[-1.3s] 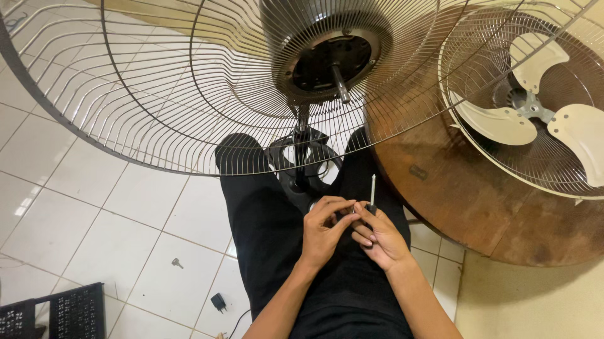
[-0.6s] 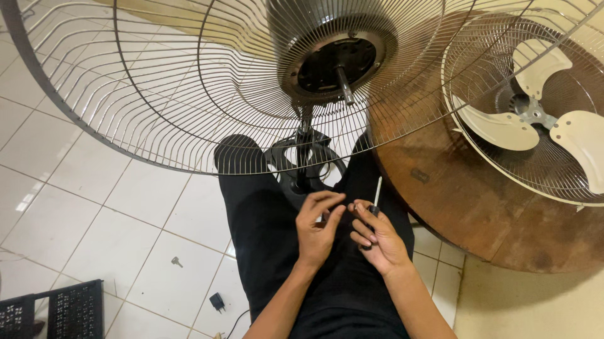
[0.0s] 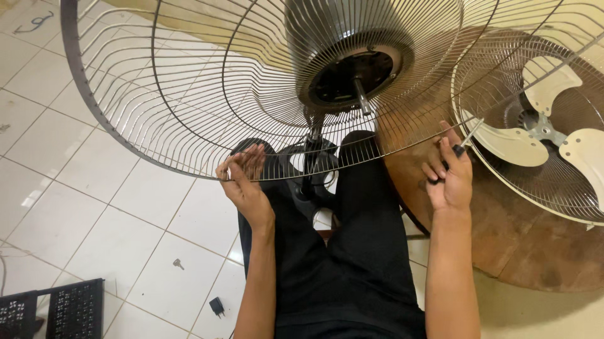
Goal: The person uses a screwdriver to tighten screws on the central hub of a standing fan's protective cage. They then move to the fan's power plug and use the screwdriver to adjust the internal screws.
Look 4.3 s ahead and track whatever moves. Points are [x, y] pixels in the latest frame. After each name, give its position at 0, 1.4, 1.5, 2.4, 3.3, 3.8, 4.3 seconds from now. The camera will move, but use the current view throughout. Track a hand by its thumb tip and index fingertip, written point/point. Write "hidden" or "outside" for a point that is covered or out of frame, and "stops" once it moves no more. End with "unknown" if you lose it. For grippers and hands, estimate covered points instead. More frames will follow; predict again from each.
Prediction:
black-handled screwdriver: [461, 148] [450, 162] [439, 170] [451, 174] [452, 173] [441, 180] [414, 124]
large dark wire fan cage: [326, 77] [323, 76] [326, 76] [315, 83] [314, 83] [311, 82] [318, 82]
left hand: [233, 163]/[237, 152] [228, 161]/[238, 156] [231, 160]/[240, 154] [307, 161]/[309, 152] [310, 161]/[311, 151] [316, 163]/[314, 150] [319, 164]/[319, 151]
right hand: [446, 141]/[444, 123] [428, 147]/[440, 136] [418, 155]/[430, 145] [436, 173]/[446, 171] [435, 173]/[455, 165] [433, 186]/[444, 178] [406, 133]/[419, 110]

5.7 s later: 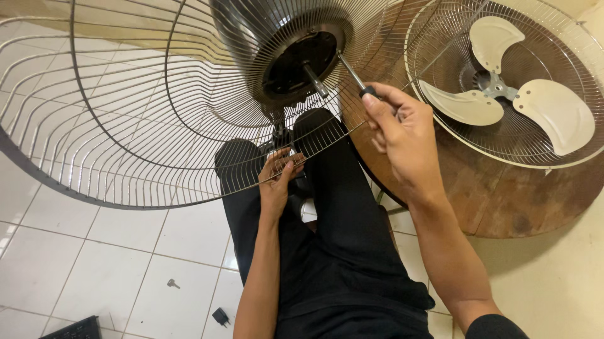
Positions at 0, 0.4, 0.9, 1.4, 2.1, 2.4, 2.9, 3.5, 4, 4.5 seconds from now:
black-handled screwdriver: [365, 89] [363, 92] [373, 98] [348, 82] [341, 72] [332, 55] [346, 73] [345, 68] [407, 101] [436, 162]
right hand: [368, 101]/[361, 90] [356, 103]/[362, 90] [365, 110]/[373, 90] [345, 92]/[346, 72] [354, 79]/[344, 75] [347, 92]/[339, 65] [351, 78]/[344, 70] [346, 84]/[347, 59] [407, 119]/[413, 101] [423, 164]/[431, 159]

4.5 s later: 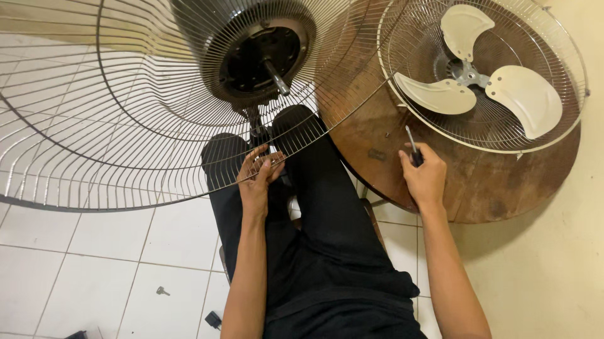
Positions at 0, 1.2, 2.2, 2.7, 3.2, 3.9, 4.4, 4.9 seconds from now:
black-handled screwdriver: [414, 151] [381, 157] [298, 132] [297, 111] [290, 103] [280, 91] [290, 86] [286, 85]
large dark wire fan cage: [238, 73] [246, 72] [247, 73] [248, 80] [247, 87] [248, 87] [251, 91] [251, 92]
left hand: [268, 159]/[265, 146] [269, 155]/[266, 140] [272, 152]/[270, 139] [271, 150]/[269, 137] stops
right hand: [402, 153]/[409, 148] [362, 160]/[369, 157] [277, 146]/[280, 138] [275, 109]/[281, 103] [272, 104]/[273, 96] [266, 91]/[261, 77] [268, 88]/[272, 80] [269, 86]/[268, 76]

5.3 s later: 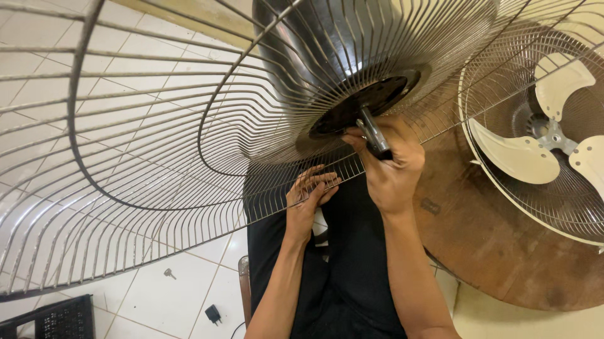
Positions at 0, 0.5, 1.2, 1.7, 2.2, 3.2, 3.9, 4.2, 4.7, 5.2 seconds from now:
black-handled screwdriver: [374, 143] [372, 144] [370, 143] [380, 150] [378, 150] [367, 171] [363, 148] [364, 145] [365, 136] [361, 141]
small metal screw: hidden hidden hidden hidden hidden [320, 147] [317, 128] [317, 129] [312, 118] [310, 122]
right hand: [348, 137]/[353, 127] [348, 137]/[354, 126] [352, 137]/[354, 128] [354, 140]/[361, 131] [352, 139]/[357, 128] [324, 154]/[332, 149] [319, 136]/[325, 130] [320, 136]/[324, 131] [316, 125]/[322, 122] [314, 129]/[319, 132]

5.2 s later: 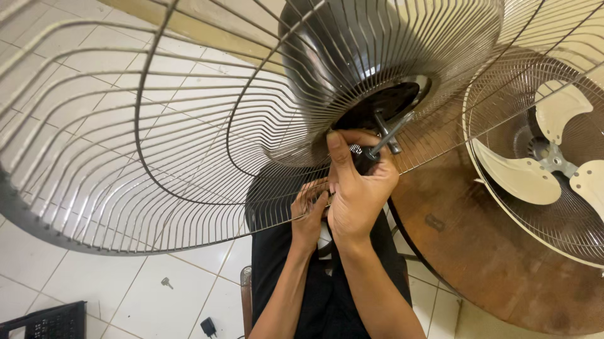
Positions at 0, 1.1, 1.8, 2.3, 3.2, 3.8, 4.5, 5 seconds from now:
black-handled screwdriver: [376, 150] [378, 155] [366, 173] [369, 184] [368, 180] [399, 226] [490, 270] [505, 261]
large dark wire fan cage: [323, 121] [326, 124] [327, 124] [328, 119] [329, 119] [317, 130] [327, 157] [328, 160]
left hand: [327, 192]/[328, 179] [324, 192]/[326, 180] [321, 192]/[323, 179] [318, 190]/[322, 177] [318, 190]/[321, 176] [317, 196]/[319, 183] [345, 211]/[336, 195] [327, 201]/[312, 190]
right hand: [332, 137]/[336, 140] [336, 143]/[341, 139] [359, 187]/[374, 171] [364, 203]/[372, 184] [359, 198]/[366, 177] [401, 239]/[408, 226] [500, 274]/[507, 273] [529, 271]/[529, 267]

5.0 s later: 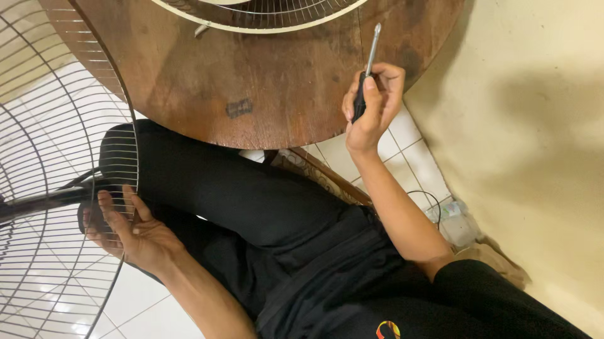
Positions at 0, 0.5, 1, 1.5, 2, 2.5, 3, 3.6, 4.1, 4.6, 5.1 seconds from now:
black-handled screwdriver: [366, 74] [393, 73] [316, 88] [331, 79] stops
large dark wire fan cage: [47, 174] [30, 175] [28, 161] [16, 149] outside outside outside outside outside outside outside
small metal screw: hidden hidden hidden hidden hidden hidden hidden hidden [211, 237] outside outside
left hand: [108, 211]/[87, 212] [99, 213]/[79, 211] [108, 204]/[86, 201] [113, 195]/[94, 196] [104, 234]/[86, 235] [83, 262]/[67, 265] [77, 252]/[63, 255] [47, 209]/[31, 208] outside outside outside
right hand: [370, 79]/[371, 73] [388, 80]/[400, 69] [322, 116]/[327, 103] [332, 151]/[331, 153] [301, 128]/[301, 130] [289, 123]/[291, 123] [288, 123]/[291, 121] [290, 133]/[294, 128] [213, 248]/[221, 240] outside unknown

